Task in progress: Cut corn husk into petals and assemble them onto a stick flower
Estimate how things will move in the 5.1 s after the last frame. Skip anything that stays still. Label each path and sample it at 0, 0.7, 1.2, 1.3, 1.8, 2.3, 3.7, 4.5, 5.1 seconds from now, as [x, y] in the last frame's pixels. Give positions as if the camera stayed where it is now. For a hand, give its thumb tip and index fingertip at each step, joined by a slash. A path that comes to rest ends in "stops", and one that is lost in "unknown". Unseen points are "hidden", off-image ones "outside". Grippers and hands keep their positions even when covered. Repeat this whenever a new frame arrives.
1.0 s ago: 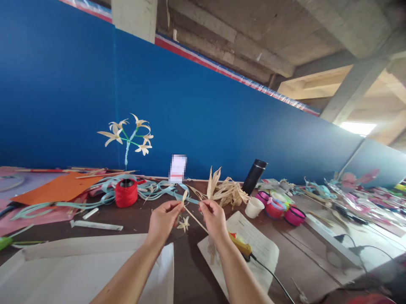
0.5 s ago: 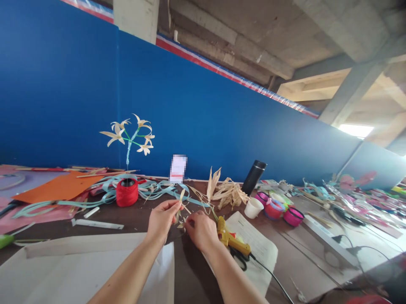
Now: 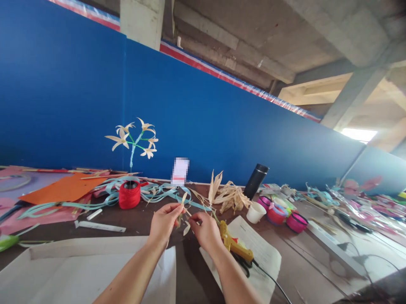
left hand: [184, 204]/[184, 206] [186, 207]/[186, 210] [188, 208]/[188, 211] [189, 208]/[188, 211] [190, 210]/[190, 212] [191, 210]/[191, 213] [191, 210]/[191, 212] stops
right hand: [192, 220]/[190, 221] [198, 210]/[197, 211] [198, 210]/[199, 211] [198, 209]/[198, 211] [198, 208]/[198, 209] [199, 207]/[199, 209] [196, 211]/[194, 210] [199, 212]/[194, 211] [196, 210]/[195, 214]

